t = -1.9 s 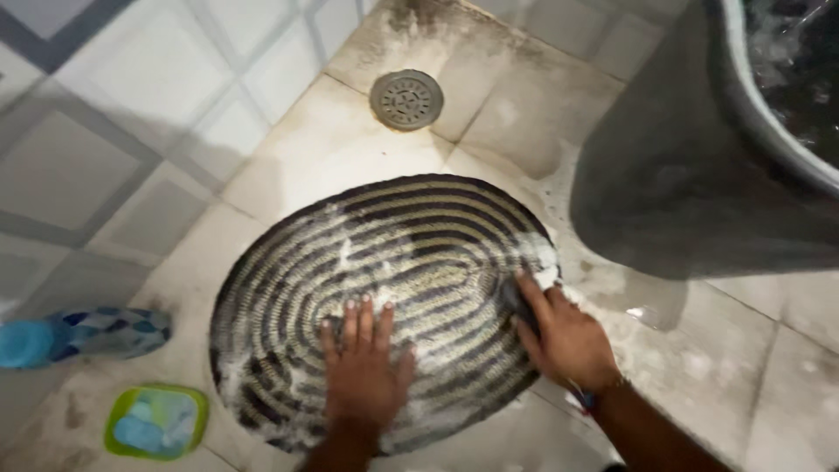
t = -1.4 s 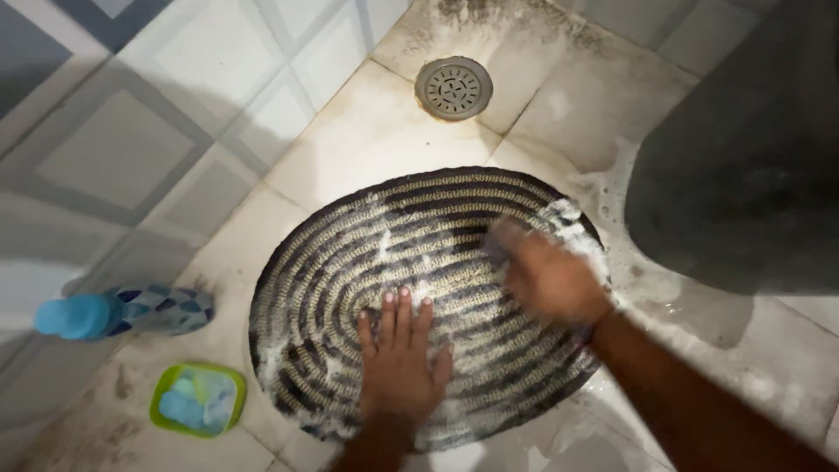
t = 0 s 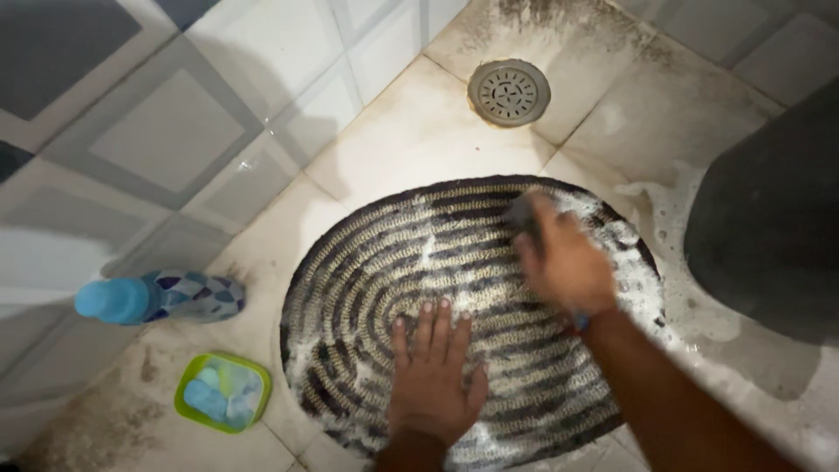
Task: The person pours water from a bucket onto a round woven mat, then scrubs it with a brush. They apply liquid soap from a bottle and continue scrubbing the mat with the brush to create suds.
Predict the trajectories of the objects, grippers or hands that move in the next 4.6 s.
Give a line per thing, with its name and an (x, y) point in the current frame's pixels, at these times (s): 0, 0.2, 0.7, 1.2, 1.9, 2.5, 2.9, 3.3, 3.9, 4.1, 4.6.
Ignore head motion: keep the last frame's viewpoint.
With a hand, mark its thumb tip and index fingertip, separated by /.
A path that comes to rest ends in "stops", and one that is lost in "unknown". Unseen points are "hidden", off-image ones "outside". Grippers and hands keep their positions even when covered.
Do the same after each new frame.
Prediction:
dark scrub brush: (526, 220) (474, 264) (510, 248) (563, 238) (510, 291) (498, 271) (476, 247) (459, 267) (555, 196) (500, 234) (473, 267)
left hand: (482, 364)/(459, 311) (479, 364)/(457, 313) (479, 364)/(457, 311) (473, 363)/(454, 310) (474, 364)/(453, 311) (470, 359)/(449, 317) (469, 361)/(447, 322) (472, 364)/(448, 323) (463, 362)/(441, 320) (467, 365)/(445, 326) (473, 361)/(449, 317)
right hand: (522, 240)/(537, 193) (475, 295)/(456, 249) (509, 271)/(500, 228) (556, 254)/(566, 208) (518, 318)/(497, 269) (513, 297)/(506, 257) (485, 273)/(488, 228) (471, 281)/(465, 246) (547, 210)/(562, 169) (506, 257)/(499, 209) (479, 271)/(472, 236)

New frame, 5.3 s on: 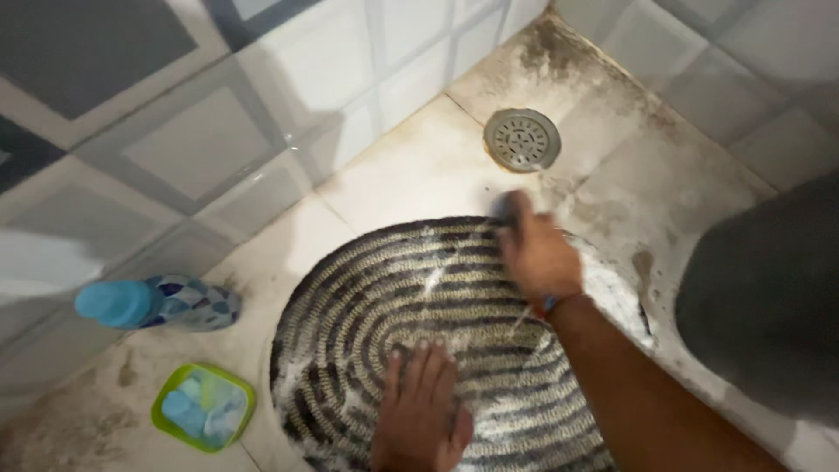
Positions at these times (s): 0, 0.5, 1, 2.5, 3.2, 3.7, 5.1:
dark scrub brush: (509, 218) (471, 248) (505, 319) (579, 246) (569, 355) (635, 325) (451, 232)
left hand: (458, 405)/(441, 362) (462, 404)/(444, 357) (464, 404)/(448, 353) (461, 406)/(443, 356) (456, 404)/(439, 353) (456, 403)/(439, 355) (348, 328)/(317, 284)
right hand: (500, 233)/(511, 202) (467, 278)/(465, 243) (515, 330)/(501, 280) (563, 261)/(583, 217) (571, 377)/(569, 333) (624, 350)/(638, 312) (441, 248)/(459, 206)

